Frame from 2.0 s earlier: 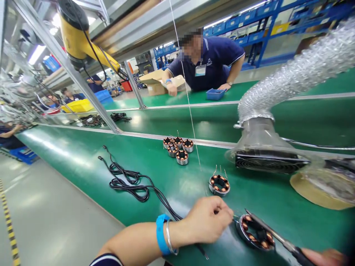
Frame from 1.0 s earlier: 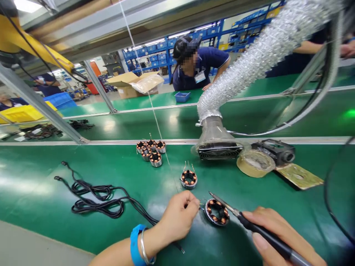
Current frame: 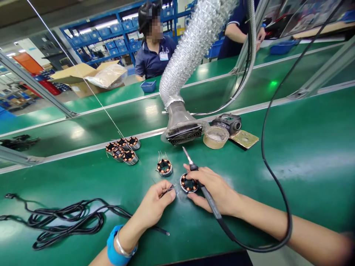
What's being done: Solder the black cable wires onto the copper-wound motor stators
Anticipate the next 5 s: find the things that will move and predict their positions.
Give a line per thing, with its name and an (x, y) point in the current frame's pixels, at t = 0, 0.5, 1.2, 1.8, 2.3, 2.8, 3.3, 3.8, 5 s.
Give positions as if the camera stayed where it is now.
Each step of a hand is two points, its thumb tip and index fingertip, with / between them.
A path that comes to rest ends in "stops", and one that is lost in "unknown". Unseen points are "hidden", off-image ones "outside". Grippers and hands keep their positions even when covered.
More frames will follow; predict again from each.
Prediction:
soldering iron: (204, 191) (190, 199) (191, 203) (192, 200) (203, 193) (196, 193) (236, 185) (234, 183) (240, 201)
black cable: (71, 228) (68, 229) (62, 233) (55, 238) (64, 232) (76, 224) (78, 222) stops
left hand: (177, 190)/(169, 198) (174, 189)/(173, 195) (173, 192)/(171, 198) (178, 188)/(172, 196) (175, 182)/(171, 192) (176, 180)/(167, 192) (173, 183)/(169, 194) stops
right hand: (193, 193)/(188, 180) (179, 188)/(172, 187) (183, 194)/(172, 189) (183, 192)/(172, 190) (190, 189)/(185, 186) (185, 184)/(179, 179) (212, 185)/(201, 178) (210, 183)/(202, 180) (216, 196)/(203, 188)

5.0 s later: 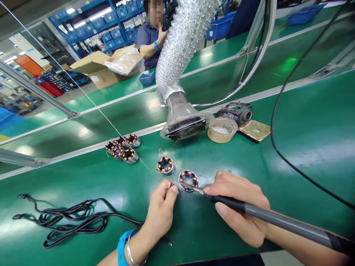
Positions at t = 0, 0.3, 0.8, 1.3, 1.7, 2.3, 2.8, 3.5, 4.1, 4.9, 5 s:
soldering iron: (252, 211) (253, 210) (275, 172) (226, 191) (195, 192) (199, 196) (192, 191) (215, 213) (210, 188) (214, 192) (215, 192)
copper-wound motor stator: (188, 181) (188, 181) (188, 181) (188, 181) (183, 184) (185, 184) (194, 195) (207, 213) (216, 228) stops
copper-wound motor stator: (165, 166) (165, 166) (165, 166) (165, 166) (165, 166) (165, 166) (165, 166) (181, 174) (200, 184) (197, 182) (198, 182)
black cable: (76, 229) (74, 230) (69, 237) (57, 247) (54, 242) (64, 234) (60, 236) (75, 231) stops
left hand: (175, 185)/(171, 196) (176, 186)/(171, 197) (175, 184)/(171, 195) (175, 184)/(172, 193) (167, 182)/(173, 192) (175, 188)/(179, 195) (175, 191)/(179, 194) unknown
right hand: (222, 203)/(206, 195) (222, 201)/(207, 192) (237, 158)/(234, 144) (209, 180)/(201, 177) (182, 186)/(175, 182) (185, 191)/(178, 187) (180, 188)/(171, 185) (202, 211)/(192, 201) (196, 200)/(193, 180) (196, 194)/(196, 180) (197, 193)/(196, 180)

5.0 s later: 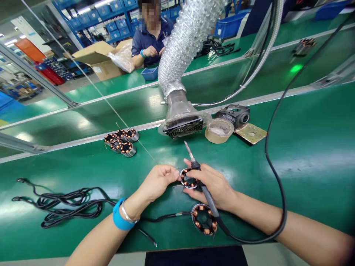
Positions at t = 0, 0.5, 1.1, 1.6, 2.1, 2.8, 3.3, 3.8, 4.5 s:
soldering iron: (204, 188) (208, 194) (206, 190) (208, 187) (199, 186) (190, 186) (191, 187) (224, 183) (225, 175)
copper-wound motor stator: (189, 178) (189, 182) (190, 182) (183, 182) (185, 182) hidden hidden (183, 179) (183, 179)
black cable: (62, 199) (67, 202) (59, 211) (80, 199) stops
left hand: (180, 174)/(175, 185) (153, 226)/(153, 219) outside (170, 179)/(169, 183) (168, 176)/(169, 183) (171, 181)/(168, 186) (172, 173)/(169, 182) (167, 172)/(167, 180) (168, 171)/(167, 181)
right hand: (187, 189)/(187, 176) (187, 193)/(189, 178) (187, 190)/(186, 178) (188, 178)/(186, 172) (178, 180)/(179, 172) (176, 174)/(169, 174) (180, 177)/(171, 175) (201, 175)/(190, 164) (199, 171)/(196, 167)

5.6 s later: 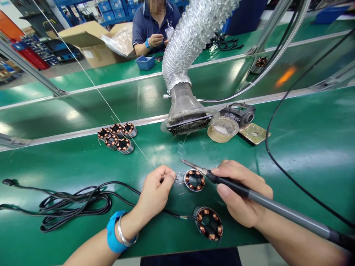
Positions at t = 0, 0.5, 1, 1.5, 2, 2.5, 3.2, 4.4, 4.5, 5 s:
soldering iron: (252, 195) (202, 187) (178, 156) (201, 180) (206, 180) (244, 181) (239, 197) (195, 184) (197, 186) (199, 188)
black cable: (71, 199) (94, 192) (88, 193) (82, 193) (76, 194) (79, 194) (80, 193) (111, 180) (114, 179) (126, 179)
right hand: (219, 184)/(213, 173) (187, 178)/(178, 175) (180, 179)/(175, 170) (183, 184)/(178, 171) (191, 173)/(185, 168) (216, 174)/(210, 170) (212, 188)/(205, 182) (183, 177)/(176, 175) (184, 180)/(176, 176) (186, 181)/(177, 175)

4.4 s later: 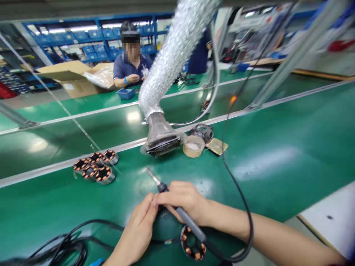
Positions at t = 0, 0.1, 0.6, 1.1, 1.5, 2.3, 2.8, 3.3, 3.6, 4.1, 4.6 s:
soldering iron: (177, 208) (179, 210) (181, 212) (182, 213) (185, 215) (186, 207) (184, 205) (226, 206) (220, 200) (218, 204) (218, 214)
black cable: (82, 224) (86, 222) (102, 218) (70, 236) (20, 263) (27, 259) (39, 251) (34, 254) stops
right hand: (166, 203)/(158, 201) (167, 206)/(158, 203) (167, 206)/(159, 202) (173, 206)/(161, 202) (170, 205)/(163, 204) (170, 210)/(166, 198) (173, 198)/(167, 192) (201, 201)/(191, 189) (198, 199)/(192, 194) (195, 203)/(188, 198) (195, 210)/(185, 204)

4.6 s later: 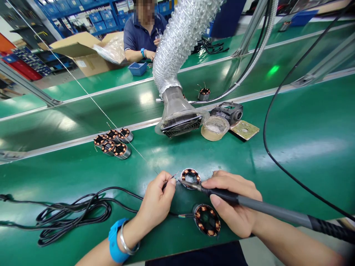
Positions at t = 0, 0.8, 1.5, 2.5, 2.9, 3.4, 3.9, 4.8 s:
soldering iron: (247, 202) (251, 204) (280, 167) (199, 187) (205, 187) (196, 189) (184, 196) (206, 212)
copper-wound motor stator: (190, 179) (190, 179) (190, 179) hidden hidden hidden hidden (185, 196)
black cable: (75, 222) (75, 222) (75, 222) (75, 222) (75, 222) (75, 222) (75, 222) (72, 241)
black cable: (68, 210) (69, 210) (61, 215) (66, 211) (67, 212) (45, 224) (21, 248) (55, 242)
left hand: (174, 178)/(170, 189) (174, 178)/(169, 189) (174, 179)/(169, 190) (173, 176)/(169, 186) (177, 180)/(175, 186) (175, 183)/(178, 188) (172, 217)/(172, 209) outside/(35, 255)
right hand: (216, 194)/(205, 188) (219, 197)/(208, 190) (245, 152)/(244, 142) (188, 180)/(180, 177) (189, 180)/(185, 177) (183, 183)/(173, 180) (176, 190)/(166, 187) (199, 209)/(183, 200)

